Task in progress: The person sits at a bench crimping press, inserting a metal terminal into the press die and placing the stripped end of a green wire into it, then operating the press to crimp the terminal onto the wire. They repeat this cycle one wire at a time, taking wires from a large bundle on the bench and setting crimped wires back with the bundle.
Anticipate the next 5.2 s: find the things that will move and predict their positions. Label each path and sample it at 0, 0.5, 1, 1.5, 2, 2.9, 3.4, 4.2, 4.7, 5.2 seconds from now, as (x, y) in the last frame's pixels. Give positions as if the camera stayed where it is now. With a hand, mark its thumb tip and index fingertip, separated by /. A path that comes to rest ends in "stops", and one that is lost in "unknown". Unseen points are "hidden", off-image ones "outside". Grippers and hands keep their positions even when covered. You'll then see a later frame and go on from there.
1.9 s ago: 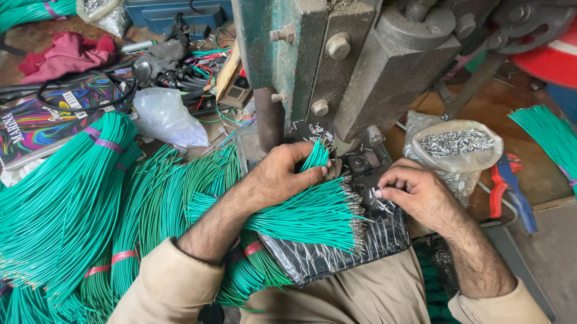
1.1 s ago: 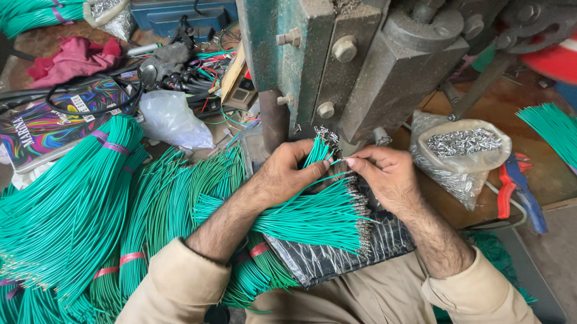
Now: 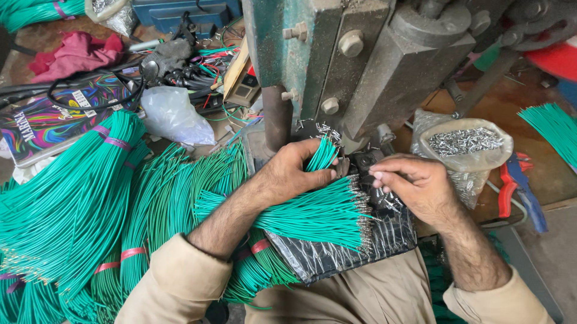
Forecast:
small metal terminal: hidden (378, 164) (345, 157) (344, 157) hidden hidden hidden hidden hidden hidden
small metal terminal: hidden hidden hidden hidden (382, 186) (345, 158) (342, 157) hidden hidden hidden
small metal terminal: hidden hidden hidden hidden hidden hidden hidden hidden (375, 162) (345, 157)
left hand: (333, 176)/(332, 162) (331, 167)/(331, 161) (331, 162)/(331, 161) (327, 162)/(327, 159) (329, 165)/(330, 163) (328, 170)/(329, 161) (327, 164)/(327, 160) (334, 172)/(333, 160) (332, 163)/(330, 164) (329, 163)/(331, 159)
right hand: (377, 176)/(372, 170) (381, 166)/(377, 161) (353, 159)/(350, 157) (353, 164)/(348, 158) (390, 191)/(388, 181) (354, 159)/(352, 156) (349, 160)/(345, 156) (385, 180)/(379, 175) (382, 166)/(378, 159) (353, 160)/(349, 157)

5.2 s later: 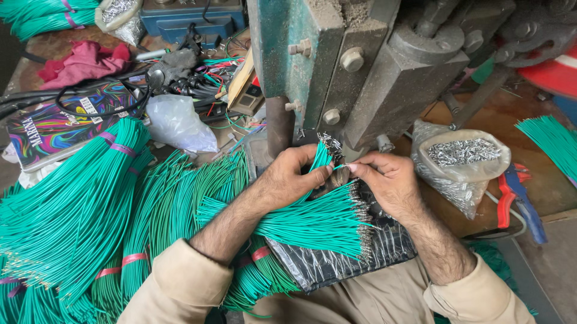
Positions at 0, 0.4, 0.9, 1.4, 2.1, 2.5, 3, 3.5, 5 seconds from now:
small metal terminal: hidden hidden (371, 200) (349, 166) (350, 177) hidden hidden hidden hidden
small metal terminal: hidden hidden hidden hidden hidden (382, 203) (351, 166) (345, 166) hidden
right hand: (354, 168)/(349, 166) (352, 170)/(347, 166) (377, 199)/(375, 192) (358, 167)/(356, 163) (362, 181)/(357, 173) (385, 205)/(388, 196) (365, 171)/(361, 162) (353, 169)/(350, 166) (353, 169)/(349, 166)

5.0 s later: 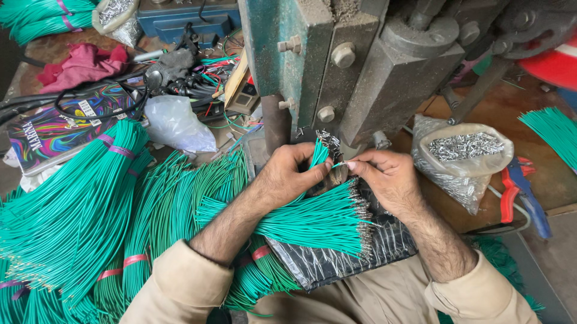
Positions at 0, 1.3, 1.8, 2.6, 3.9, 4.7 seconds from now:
small metal terminal: hidden hidden hidden (379, 199) (344, 164) (345, 162)
left hand: (330, 166)/(322, 168) (327, 170)/(327, 169) (328, 169)/(326, 167) (332, 178)/(327, 169) (333, 168)/(329, 171) (333, 167)/(328, 169)
right hand: (353, 166)/(349, 163) (362, 167)/(357, 160) (353, 165)/(350, 163) (386, 202)/(386, 196) (354, 165)/(351, 163) (352, 164)/(350, 164)

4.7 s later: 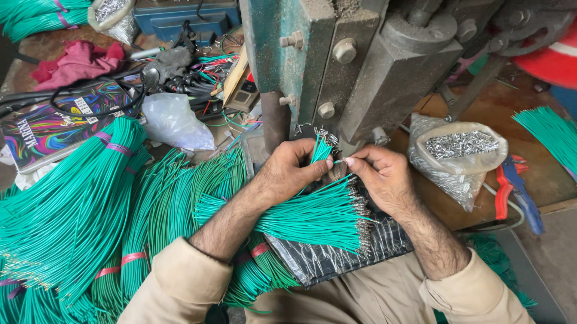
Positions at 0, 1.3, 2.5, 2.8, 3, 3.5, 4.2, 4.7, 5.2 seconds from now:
small metal terminal: hidden hidden hidden hidden hidden hidden hidden (396, 193) (373, 165)
right hand: (350, 162)/(347, 163) (360, 163)/(358, 158) (353, 164)/(351, 162) (351, 164)/(349, 162) (351, 164)/(348, 163) (350, 164)/(347, 162) (349, 163)/(345, 161) (402, 197)/(398, 187) (379, 169)/(374, 163)

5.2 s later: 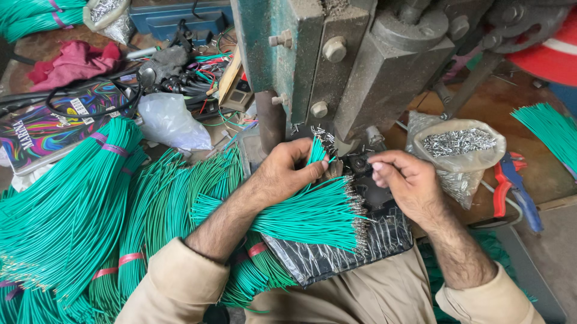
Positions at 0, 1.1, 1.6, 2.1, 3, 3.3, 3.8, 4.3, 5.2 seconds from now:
small metal terminal: (371, 164) (343, 162) hidden hidden hidden hidden hidden hidden hidden
small metal terminal: hidden hidden hidden (350, 162) (339, 159) hidden hidden hidden hidden
small metal terminal: hidden hidden hidden hidden hidden hidden hidden (375, 195) (340, 161)
left hand: (327, 167)/(321, 169) (325, 165)/(318, 167) (329, 179)/(326, 167) (329, 172)/(326, 167) (323, 166)/(321, 168) (326, 181)/(323, 170) (323, 170)/(323, 171) (325, 173)/(322, 173) (325, 165)/(321, 170)
right hand: (378, 167)/(372, 161) (349, 162)/(347, 158) (397, 209)/(390, 200) (366, 166)/(359, 160) (349, 170)/(343, 160) (426, 151)/(425, 141) (457, 138)/(455, 129) (382, 203)/(377, 195) (348, 164)/(345, 161)

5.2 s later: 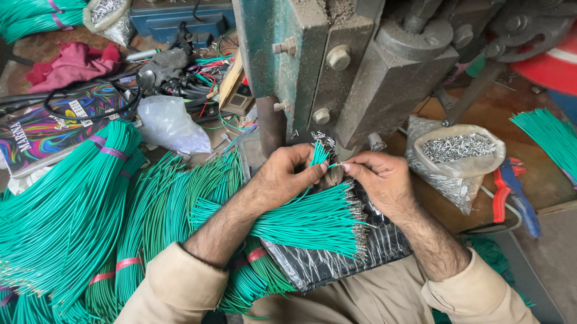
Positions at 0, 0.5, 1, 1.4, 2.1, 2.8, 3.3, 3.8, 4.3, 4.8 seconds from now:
small metal terminal: hidden hidden (368, 168) (340, 164) hidden hidden hidden hidden hidden hidden
small metal terminal: hidden hidden hidden hidden hidden (389, 176) (347, 163) stops
left hand: (325, 169)/(321, 174) (328, 179)/(323, 173) (325, 170)/(320, 171) (324, 168)/(319, 172) (327, 183)/(325, 173) (326, 176)/(325, 171) (325, 171)/(321, 174) stops
right hand: (348, 168)/(345, 165) (372, 179)/(365, 172) (375, 171)/(370, 166) (348, 166)/(344, 161) (383, 191)/(378, 183) (393, 181)/(388, 172) (355, 163)/(352, 160) (347, 166)/(344, 164) stops

